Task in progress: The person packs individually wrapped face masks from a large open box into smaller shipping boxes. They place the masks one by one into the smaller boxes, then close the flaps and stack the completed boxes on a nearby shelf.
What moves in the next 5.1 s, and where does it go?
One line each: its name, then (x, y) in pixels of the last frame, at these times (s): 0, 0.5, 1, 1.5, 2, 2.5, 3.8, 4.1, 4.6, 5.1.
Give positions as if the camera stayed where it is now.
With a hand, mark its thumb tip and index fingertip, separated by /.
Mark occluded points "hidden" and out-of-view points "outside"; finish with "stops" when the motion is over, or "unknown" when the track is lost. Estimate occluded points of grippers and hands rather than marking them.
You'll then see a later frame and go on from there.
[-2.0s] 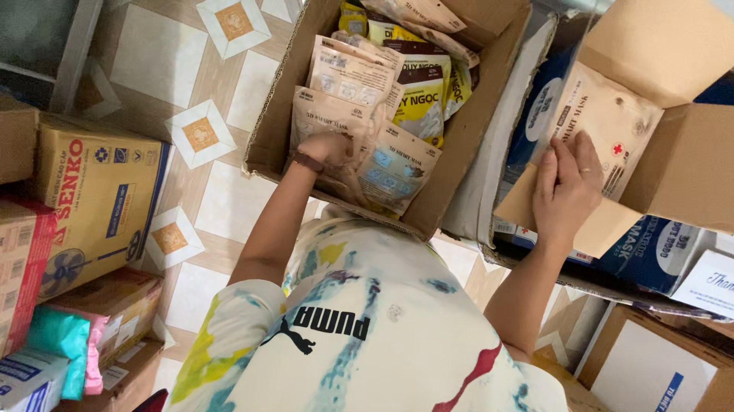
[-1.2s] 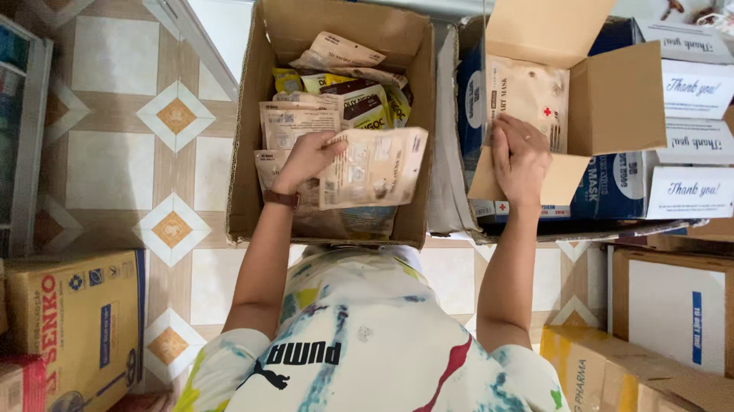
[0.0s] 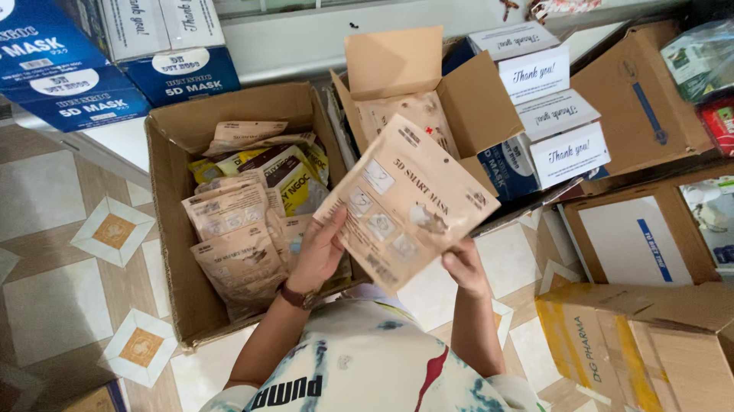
beige face mask packet: (406, 201) (380, 183) (463, 90) (399, 119) (394, 132) stops
beige face mask packet: (241, 269) (241, 269) (241, 269) (241, 269) (241, 269) (241, 269) (232, 263) (236, 268) (285, 223) (315, 190)
left hand: (339, 208)/(351, 195) (354, 204)/(373, 204) (353, 203)/(357, 178) (364, 208)/(351, 175) (364, 205)/(354, 175) (360, 206)/(355, 176) (273, 273)/(269, 266) (280, 273)/(275, 266) (248, 216)/(249, 206) (270, 208)/(281, 198)
right hand: (444, 258)/(427, 233) (457, 179)/(515, 104) (491, 98)/(488, 94) (434, 114)/(432, 104) (422, 121)/(426, 105) (385, 166)/(382, 129) (395, 162)/(390, 155) (395, 163)/(390, 156) (393, 161)/(390, 155) (388, 200)/(380, 175)

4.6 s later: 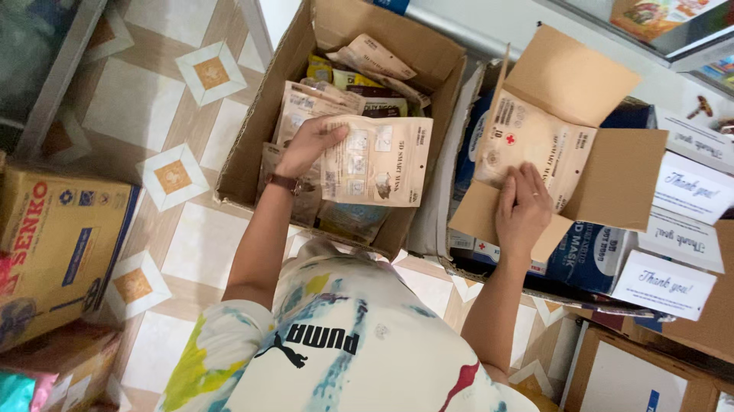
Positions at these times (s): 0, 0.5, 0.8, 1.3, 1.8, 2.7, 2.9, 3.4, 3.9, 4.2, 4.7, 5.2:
blue 5D mask box with white thank-you flaps: (545, 154) (545, 154) (545, 154) (545, 154) (545, 154) (545, 154) (545, 154) (537, 158) (537, 156) (534, 156) (527, 160) (524, 160)
beige face mask packet: (376, 160) (430, 151) (483, 173) (632, 148) (564, 154) (562, 153) (596, 166) (596, 166) hidden hidden hidden hidden
left hand: (345, 131)/(350, 123) (371, 138)/(385, 136) (402, 152)/(416, 144) (419, 169)/(434, 165) (417, 169)/(429, 166) (435, 159)/(447, 154) (465, 161)/(473, 135) (481, 195)/(497, 168) (450, 198)/(494, 176) (486, 176)/(499, 144) (516, 137)/(512, 47) (500, 143)/(510, 114)
right hand: (512, 176)/(513, 168) (482, 206)/(493, 180) (461, 226)/(468, 208) (597, 213)/(623, 179) (530, 183)/(537, 150) (509, 177)/(530, 141) (612, 192)/(652, 178) (638, 257)/(607, 200) (626, 235)/(583, 190) (634, 239)/(591, 191) (564, 209)/(575, 192) (566, 210)/(549, 207)

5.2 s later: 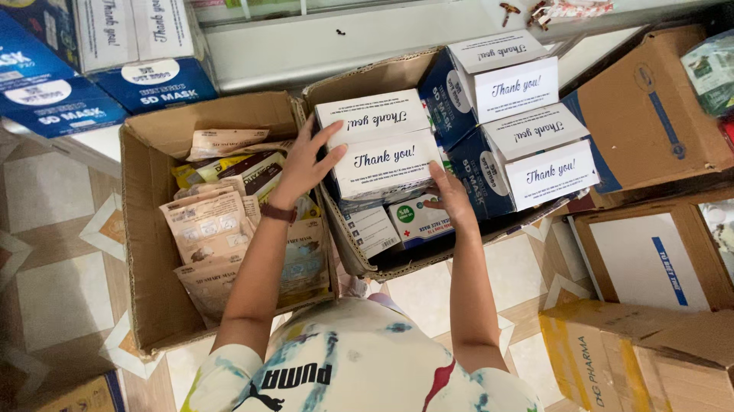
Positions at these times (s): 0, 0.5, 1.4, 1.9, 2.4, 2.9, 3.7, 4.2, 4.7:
blue 5D mask box with white thank-you flaps: (381, 147) (369, 142) (544, 51) (535, 44) (525, 55) stops
blue 5D mask box with white thank-you flaps: (143, 51) (143, 51) (143, 51) (143, 51) (143, 51) (147, 64) (177, 54) (220, 87) (399, 160)
left hand: (343, 151)/(339, 124) (347, 159)/(326, 120) (521, 60)/(517, 13) (521, 63)/(515, 14) (269, 125)/(268, 111) (170, 186)/(164, 174) (179, 189)/(180, 176) (178, 183)/(144, 136) (340, 155)/(342, 108)
right hand: (433, 164)/(432, 166) (425, 163)/(434, 153) (628, 53)/(602, 56) (611, 53)/(588, 52) (477, 68)/(481, 47) (172, 97)/(163, 62) (206, 43)/(194, 17) (299, 116)/(306, 115) (392, 220)/(456, 212)

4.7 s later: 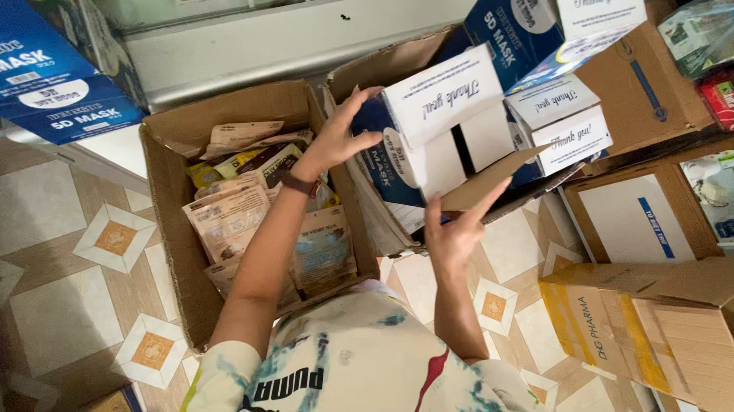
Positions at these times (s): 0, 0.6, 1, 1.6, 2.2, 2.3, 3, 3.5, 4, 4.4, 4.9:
blue 5D mask box with white thank-you flaps: (442, 137) (405, 122) (404, 123) (390, 119) (384, 111) (385, 112) (384, 119) (382, 116) stops
beige face mask packet: (227, 282) (227, 282) (227, 282) (227, 282) (227, 282) (227, 282) (227, 282) (227, 282) (227, 282) (227, 282) (244, 283)
left hand: (382, 135)/(380, 88) (367, 126)/(362, 67) (368, 105)/(357, 80) (329, 57)/(327, 49) (400, 126)/(394, 124) (397, 122)/(383, 120) (377, 192)/(337, 144) (293, 184)/(262, 157) (279, 223)/(271, 231) (268, 227)/(260, 228) (247, 262)/(244, 256)
right hand: (439, 197)/(508, 182) (381, 178)/(439, 144) (415, 193)/(430, 181) (416, 203)/(428, 207) (399, 158)/(401, 146) (408, 149)/(411, 135) (446, 133)/(446, 120) (444, 150)/(465, 116) (368, 220)/(363, 211) (355, 221)/(350, 211) (350, 221)/(344, 210)

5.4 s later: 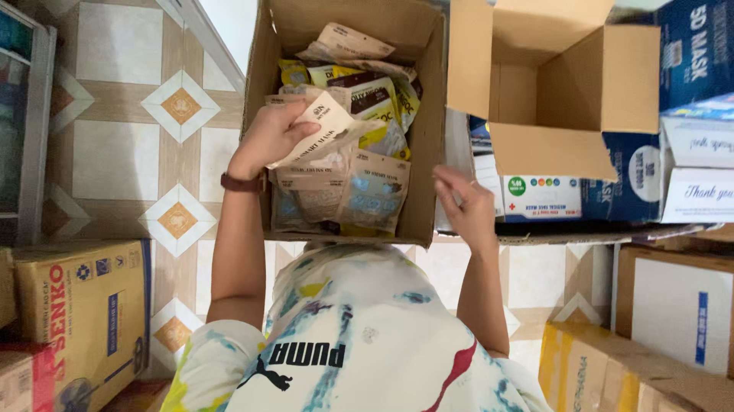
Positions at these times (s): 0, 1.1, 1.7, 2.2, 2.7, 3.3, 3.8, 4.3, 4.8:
beige face mask packet: (321, 132) (526, 104) (629, 54) (583, 46) (506, 94) (501, 100) (516, 84) (526, 99) (526, 99)
left hand: (315, 129)/(302, 122) (479, 228)/(504, 194) (510, 72)/(512, 62) (502, 146)/(503, 117) (494, 186)/(495, 150) (496, 188)/(498, 149) (496, 193)/(504, 152) (352, 154)/(304, 124) (353, 154)/(320, 113)
right hand: (437, 184)/(436, 170) (517, 154)/(500, 124) (612, 56)/(620, 35) (599, 26)/(605, 14) (501, 74)/(501, 61) (488, 115)/(468, 107) (491, 113)/(487, 89) (501, 123)/(498, 118) (498, 122)/(495, 117)

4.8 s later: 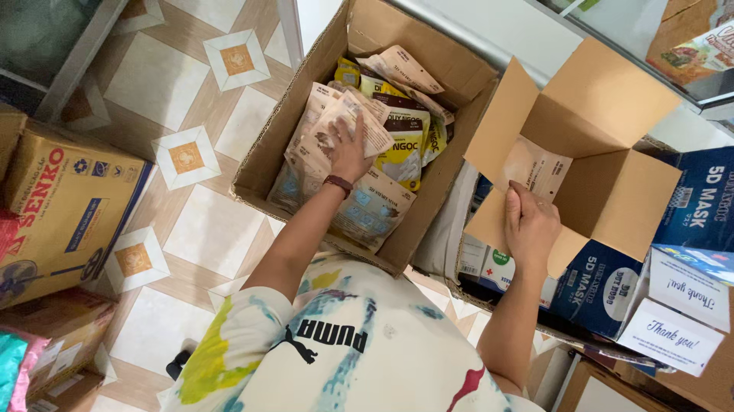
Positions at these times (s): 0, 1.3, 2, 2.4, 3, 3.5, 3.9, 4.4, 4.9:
beige face mask packet: (350, 132) (506, 162) (609, 167) (556, 160) (527, 172) (529, 176) (538, 170) stops
left hand: (372, 162)/(358, 112) (471, 125)/(486, 99) (505, 234)/(526, 210) (490, 248)/(506, 218) (488, 246)/(508, 218) (491, 246)/(509, 220) (420, 151)/(419, 146) (339, 150)/(347, 142) (337, 140)/(339, 137)
right hand: (511, 190)/(511, 184) (543, 209)/(606, 182) (624, 209)/(631, 204) (571, 197)/(578, 181) (533, 201)/(539, 177) (510, 199)/(505, 190) (530, 197)/(539, 187) (520, 199)/(523, 196) (518, 200)/(523, 197)

